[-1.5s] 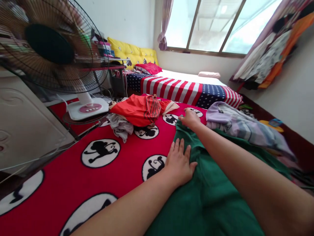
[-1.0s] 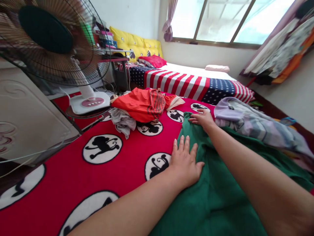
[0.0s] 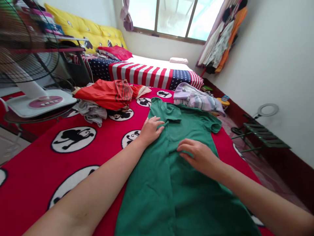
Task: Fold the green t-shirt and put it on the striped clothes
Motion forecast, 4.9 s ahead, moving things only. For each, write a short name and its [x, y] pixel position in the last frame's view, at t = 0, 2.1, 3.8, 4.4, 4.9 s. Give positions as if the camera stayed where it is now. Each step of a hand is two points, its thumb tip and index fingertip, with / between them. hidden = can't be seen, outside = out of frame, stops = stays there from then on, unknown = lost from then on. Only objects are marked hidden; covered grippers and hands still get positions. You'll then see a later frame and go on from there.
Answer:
green t-shirt: [179, 167] [166, 138] [174, 157] [164, 155] [176, 161]
left hand: [163, 127]/[164, 124] [191, 166]/[199, 165] [174, 129]/[180, 123] [163, 108]/[167, 108] [160, 140]/[167, 140]
right hand: [182, 152]/[177, 152] [197, 94]/[201, 94] [178, 215]/[188, 212] unknown

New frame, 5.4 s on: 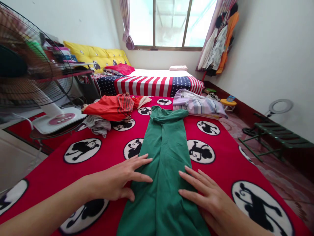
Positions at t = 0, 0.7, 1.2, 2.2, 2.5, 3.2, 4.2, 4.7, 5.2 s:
green t-shirt: [164, 164] [164, 164] [164, 140] [165, 143] [165, 143] [165, 154] [166, 159] [167, 169] [169, 147]
left hand: [132, 193]/[151, 181] [153, 135]/[155, 131] [159, 121]/[159, 118] [159, 123]/[160, 120] [159, 124]/[159, 120] [154, 120]/[155, 115] [140, 172]/[152, 174] unknown
right hand: [198, 200]/[180, 194] [194, 154]/[188, 155] [180, 109]/[180, 108] [170, 108]/[169, 108] [164, 110]/[163, 109] [168, 156]/[163, 143] [192, 190]/[179, 188] [200, 197]/[210, 203] [183, 138]/[182, 138]

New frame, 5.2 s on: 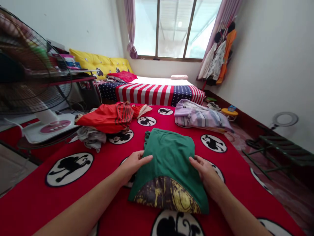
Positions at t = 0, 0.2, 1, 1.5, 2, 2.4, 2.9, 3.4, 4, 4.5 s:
green t-shirt: [170, 167] [170, 168] [170, 165] [170, 177] [171, 178] [171, 178] [168, 174] stops
left hand: [156, 157]/[156, 157] [155, 165]/[158, 163] [160, 161]/[159, 153] [146, 197]/[151, 177] [176, 162]/[176, 147] [174, 158]/[168, 142] [155, 147]/[149, 134] [154, 152]/[157, 152] [158, 147]/[161, 134] [158, 148]/[162, 144]
right hand: [187, 158]/[186, 156] [187, 163]/[186, 157] [183, 155]/[182, 146] [200, 199]/[198, 178] [176, 155]/[172, 143] [181, 151]/[190, 141] [190, 148]/[193, 139] [189, 153]/[186, 147] [186, 149]/[185, 147] [184, 149]/[183, 149]

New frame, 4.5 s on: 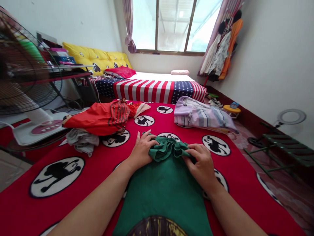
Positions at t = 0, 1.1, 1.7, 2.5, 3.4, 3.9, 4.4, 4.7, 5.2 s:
green t-shirt: [166, 182] [166, 181] [169, 187] [170, 176] [152, 156] [176, 174] stops
left hand: [156, 152]/[159, 147] [161, 143]/[162, 142] [171, 164]/[172, 148] [161, 155]/[160, 141] [116, 127]/[133, 125] [145, 135]/[148, 132] [173, 176]/[167, 152] stops
right hand: [184, 153]/[183, 153] [186, 149]/[182, 146] [173, 155]/[172, 141] [149, 225]/[146, 208] [184, 114]/[183, 108] [224, 156]/[223, 152] [179, 164]/[182, 149] [188, 163]/[195, 148] [200, 151]/[205, 141]

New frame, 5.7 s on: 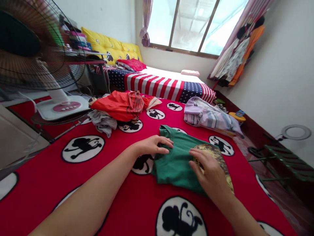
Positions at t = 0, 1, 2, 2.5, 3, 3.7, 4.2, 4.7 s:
green t-shirt: [185, 160] [191, 160] [192, 159] [192, 159] [192, 160] [191, 160] [188, 161] [188, 161]
left hand: [172, 153]/[175, 148] [167, 141]/[164, 137] [169, 158]/[175, 149] [173, 152]/[172, 146] [159, 167]/[167, 157] [152, 166]/[157, 161] [186, 159]/[185, 144] [187, 153]/[187, 141]
right hand: [190, 161]/[187, 155] [171, 174]/[167, 173] [176, 169]/[175, 169] [172, 173]/[170, 164] [161, 183]/[163, 178] [163, 180]/[159, 183] [191, 153]/[191, 144] [188, 155]/[190, 143]

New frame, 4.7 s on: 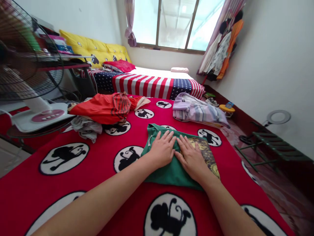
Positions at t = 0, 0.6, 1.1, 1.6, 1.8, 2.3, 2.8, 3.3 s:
green t-shirt: [178, 157] [180, 158] [179, 152] [198, 100] [203, 87] [200, 110] stops
left hand: [175, 149]/[175, 137] [169, 140]/[166, 131] [153, 125]/[155, 121] [146, 122]/[146, 119] [147, 123]/[148, 120] [150, 124]/[150, 121] [149, 126]/[149, 121] [127, 115]/[126, 105]
right hand: [177, 151]/[178, 139] [203, 147]/[211, 146] [200, 133]/[202, 126] unknown

